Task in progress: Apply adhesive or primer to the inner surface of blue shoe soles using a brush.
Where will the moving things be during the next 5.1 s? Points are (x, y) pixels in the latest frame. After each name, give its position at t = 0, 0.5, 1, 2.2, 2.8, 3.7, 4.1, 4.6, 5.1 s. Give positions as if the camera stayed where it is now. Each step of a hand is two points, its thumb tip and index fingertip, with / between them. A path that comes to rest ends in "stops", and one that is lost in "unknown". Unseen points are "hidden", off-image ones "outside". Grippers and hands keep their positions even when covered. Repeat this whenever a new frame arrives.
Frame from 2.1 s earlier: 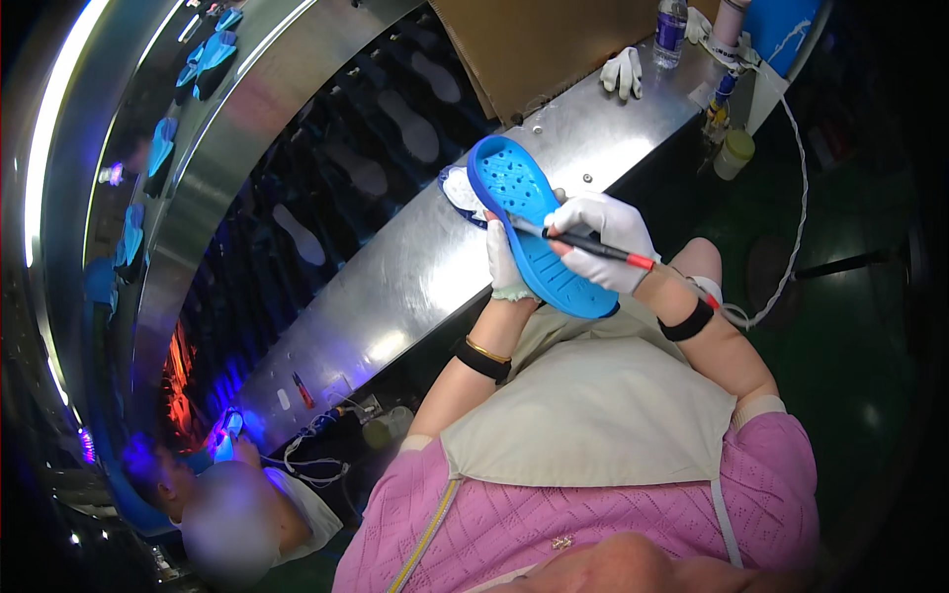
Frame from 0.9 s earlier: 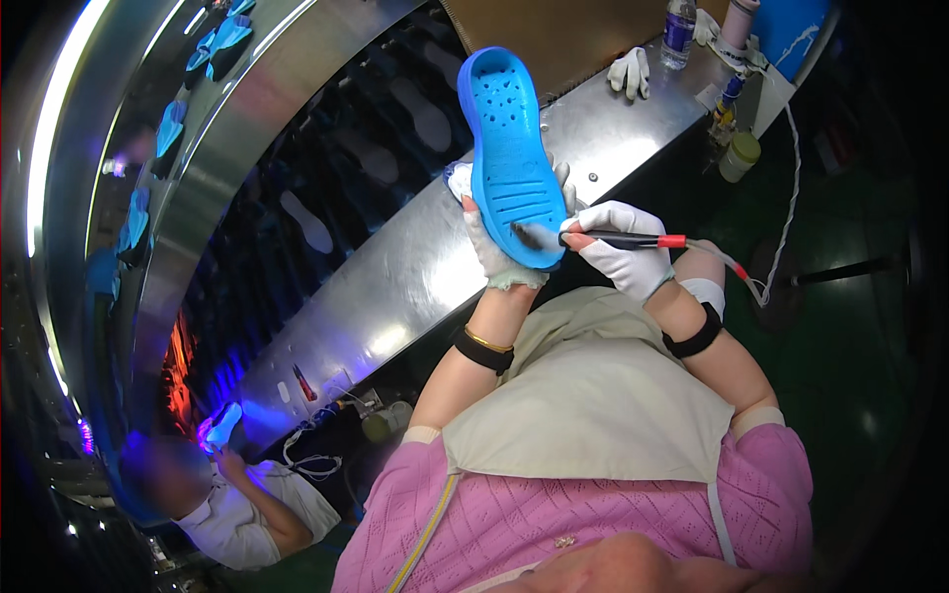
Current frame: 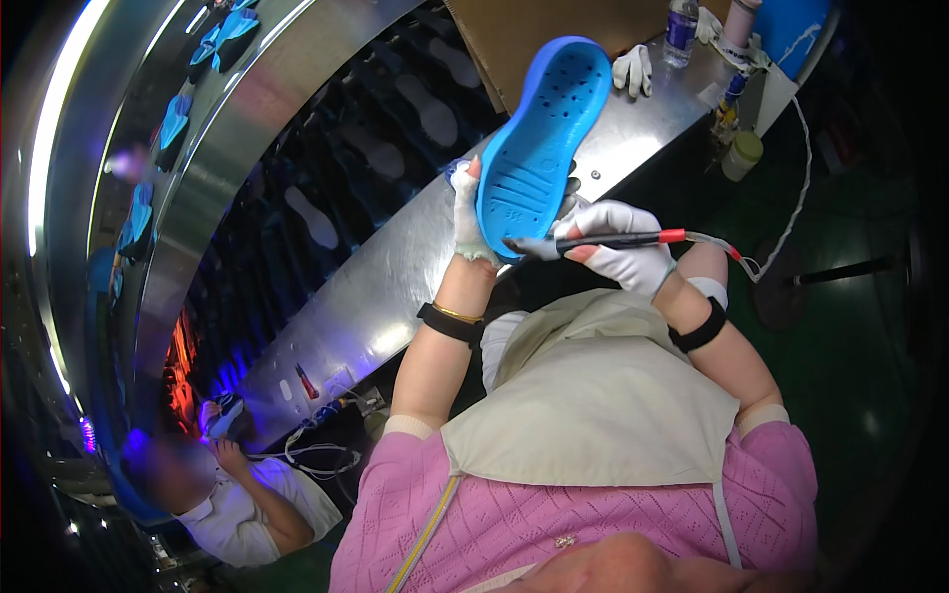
black and red glue brush: (596, 242) (591, 218) (581, 238) (597, 189) (654, 191) (637, 170) (555, 178) (524, 244) (575, 271)
blue shoe sole: (540, 148) (567, 186) (520, 152) (478, 134) outside outside hidden hidden hidden
blue shoe sole: (234, 34) (234, 34) (234, 34) (234, 34) (234, 34) (460, 308) (508, 278) (508, 271) (515, 279)
left hand: (471, 158)/(546, 147) (522, 157)/(542, 180) (467, 164)/(531, 150) (419, 162)/(484, 138) outside (359, 184)/(388, 188) (415, 227)/(496, 197) (421, 220)/(488, 192) (446, 262)/(525, 237)
right hand: (568, 259)/(569, 240) (583, 249)/(578, 228) (548, 246)/(553, 236) (584, 190)/(578, 175) (623, 196)/(633, 176) (611, 172)/(607, 148) (528, 188)/(528, 161) (508, 248)/(500, 231) (554, 282)/(552, 274)

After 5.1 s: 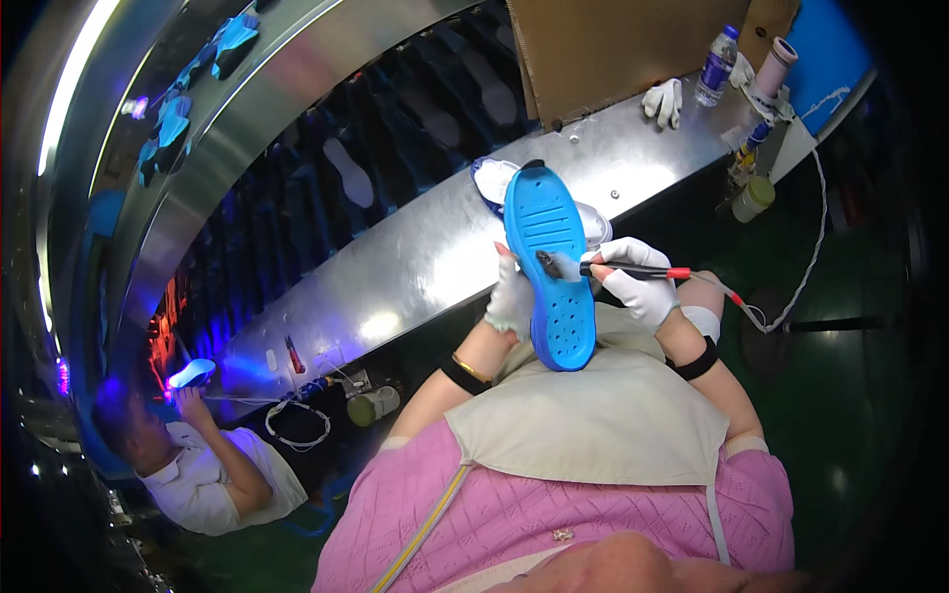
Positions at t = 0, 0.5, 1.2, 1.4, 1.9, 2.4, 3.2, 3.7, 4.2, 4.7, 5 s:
black and red glue brush: (614, 268) (609, 288) (608, 277) (610, 268) (602, 275) (617, 236) (624, 199) (594, 251) (600, 276) (607, 264) (595, 290)
blue shoe sole: (552, 267) (520, 221) (525, 189) (556, 192) (556, 214) (552, 214) (563, 256) (551, 249) (526, 229) (542, 201) (526, 183)
left hand: (492, 237)/(567, 229) (469, 231)/(557, 198) (466, 202)/(565, 176) (506, 196)/(587, 191) (569, 176)/(568, 197) (562, 172)/(565, 195) (520, 238)/(585, 220) (505, 223)/(561, 204) (481, 210)/(534, 188) (483, 217)/(551, 189) (471, 209)/(539, 177)
right hand: (592, 275)/(592, 267) (585, 288)/(587, 279) (587, 290)/(590, 282) (590, 285)/(593, 268) (583, 289)/(590, 281) (598, 249)/(602, 242) (599, 198)/(605, 187) (574, 248)/(573, 237) (578, 282)/(577, 274) (583, 264)/(584, 253) (570, 282)/(577, 273)

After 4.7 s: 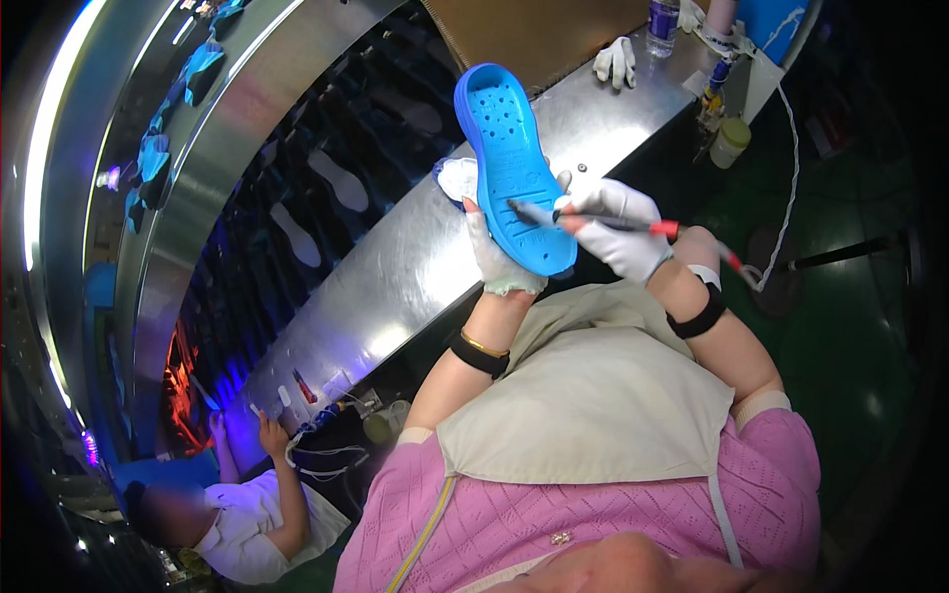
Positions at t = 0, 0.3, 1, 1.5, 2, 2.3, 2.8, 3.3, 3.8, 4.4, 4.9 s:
black and red glue brush: (593, 221) (587, 251) (580, 274) (565, 249) (592, 213) (567, 236) (572, 175) (554, 179) (599, 170) (618, 181) (609, 172)
blue shoe sole: (513, 172) (493, 158) (504, 153) (546, 191) (536, 199) (493, 167) (502, 179) (472, 176) (399, 97) outside outside
blue shoe sole: (203, 70) (203, 70) (203, 70) (203, 70) (203, 70) (203, 70) (203, 70) (203, 70) (203, 70) (185, 71) (164, 123)
left hand: (457, 201)/(521, 159) (444, 195)/(507, 150) (441, 168)/(516, 149) (490, 165)/(519, 181) (489, 173)/(520, 187) (441, 179)/(514, 160) (446, 202)/(499, 171) (422, 200)/(485, 172) (331, 114)/(420, 71) (242, 26)/(223, 9) (111, 173)/(128, 153)
right hand: (568, 226)/(567, 215) (559, 248)/(564, 237) (553, 281)/(556, 272) (551, 278)/(546, 258) (576, 242)/(568, 222) (535, 244)/(537, 241) (534, 174)/(538, 173) (521, 173)/(525, 172) (576, 173)/(576, 158) (594, 189)/(603, 170) (590, 177)/(592, 160)

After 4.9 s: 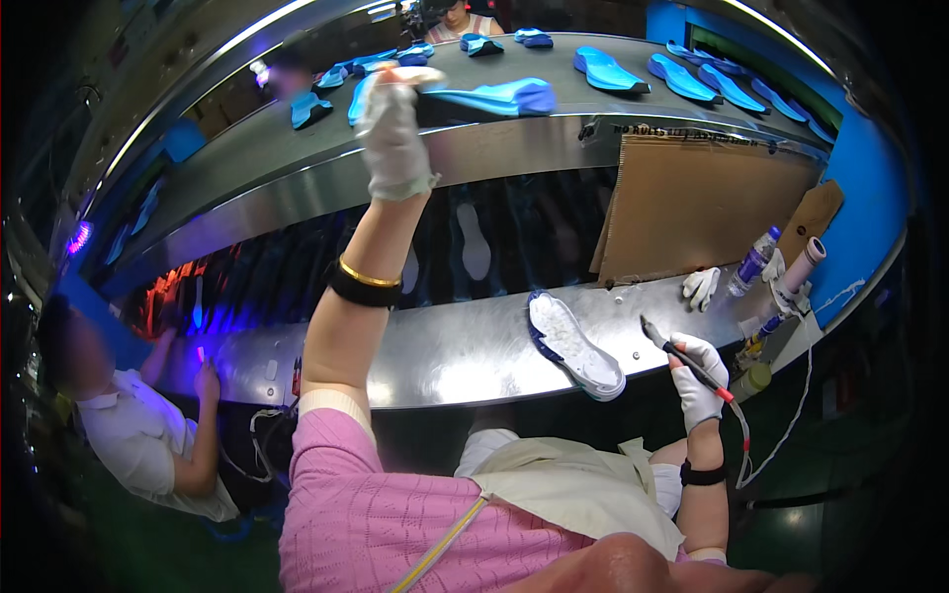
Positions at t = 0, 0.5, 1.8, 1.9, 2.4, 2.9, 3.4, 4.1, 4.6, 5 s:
black and red glue brush: (685, 360) (675, 369) (619, 414) (617, 421) (624, 411) (616, 411) (607, 416) (644, 395) (658, 362) (645, 374)
blue shoe sole: (467, 101) (549, 405) (569, 404) (572, 399) (559, 344) (564, 321) (601, 358) (581, 346) (577, 367) (584, 386)
left hand: (397, 81)/(423, 85) (531, 319)/(580, 334) (541, 361)/(588, 373) (544, 377)/(587, 384) (520, 339)/(592, 330) (523, 318)/(599, 312) (603, 331)/(615, 347) (594, 309)/(599, 330) (563, 337)/(602, 344) (562, 349)/(601, 355)
right hand: (670, 358)/(679, 347) (658, 366)/(664, 351) (602, 416)/(603, 409) (604, 417)/(604, 411) (599, 411)/(604, 404) (597, 414)/(603, 399) (590, 426)/(597, 420) (623, 403)/(629, 397) (642, 357)/(647, 351) (621, 371)/(623, 363)

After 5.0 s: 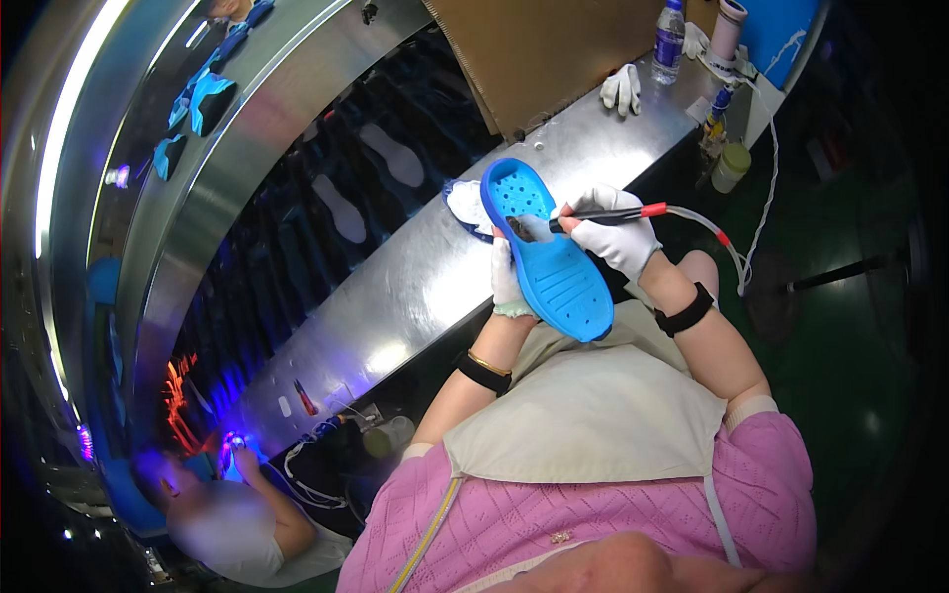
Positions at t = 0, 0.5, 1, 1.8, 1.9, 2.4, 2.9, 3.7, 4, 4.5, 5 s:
black and red glue brush: (593, 216) (585, 268) (604, 229) (592, 265) (591, 272) (597, 252) (592, 240) (600, 219) (594, 243) (599, 221) (594, 250)
blue shoe sole: (543, 252) (517, 230) (515, 215) (522, 175) (526, 177) (550, 178) (573, 208) (521, 172) (496, 173) (486, 171) (501, 170)
left hand: (492, 231)/(543, 212) (467, 214)/(522, 190) (459, 223)/(519, 191) (467, 201)/(533, 172) (471, 197)/(539, 175) (485, 180)/(548, 177) (537, 185)/(551, 202) (469, 187)/(526, 167) (460, 192)/(500, 175) (447, 198)/(498, 173) (454, 199)/(512, 170)
right hand: (563, 225)/(562, 215) (567, 272)/(564, 262) (578, 233)/(577, 232) (566, 268)/(571, 261) (566, 275)/(570, 267) (572, 269)/(571, 251) (583, 265)/(578, 246) (572, 219)/(575, 221) (562, 236)/(569, 237) (582, 211)/(576, 218) (561, 235)/(565, 232)

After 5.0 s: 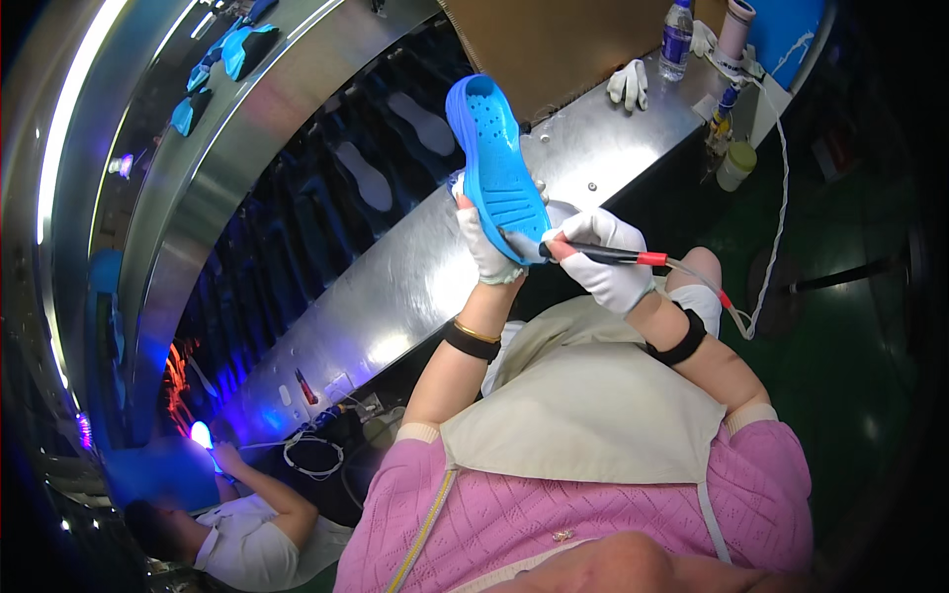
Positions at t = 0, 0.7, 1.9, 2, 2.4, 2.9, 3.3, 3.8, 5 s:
black and red glue brush: (590, 254) (584, 213) (644, 190) (655, 199) (618, 205) (609, 196) (579, 188) (559, 244) (576, 281)
blue shoe sole: (497, 170) (508, 186) outside outside outside outside hidden hidden hidden
blue shoe sole: (246, 49) (246, 49) (246, 49) (246, 49) (229, 56) (472, 317) (538, 279) (529, 275) (476, 242)
left hand: (451, 197)/(510, 167) (458, 214)/(526, 181) outside outside (215, 81)/(214, 77) (355, 210)/(408, 222) (432, 225)/(525, 199) (448, 224)/(499, 200) (422, 262)/(499, 205)
right hand: (557, 237)/(562, 234) (559, 207)/(560, 206) (620, 193)/(629, 183) (633, 202)/(644, 190) (598, 210)/(601, 190) (584, 202)/(587, 182) (545, 196)/(549, 174) (533, 247)/(533, 233) (546, 290)/(546, 278)

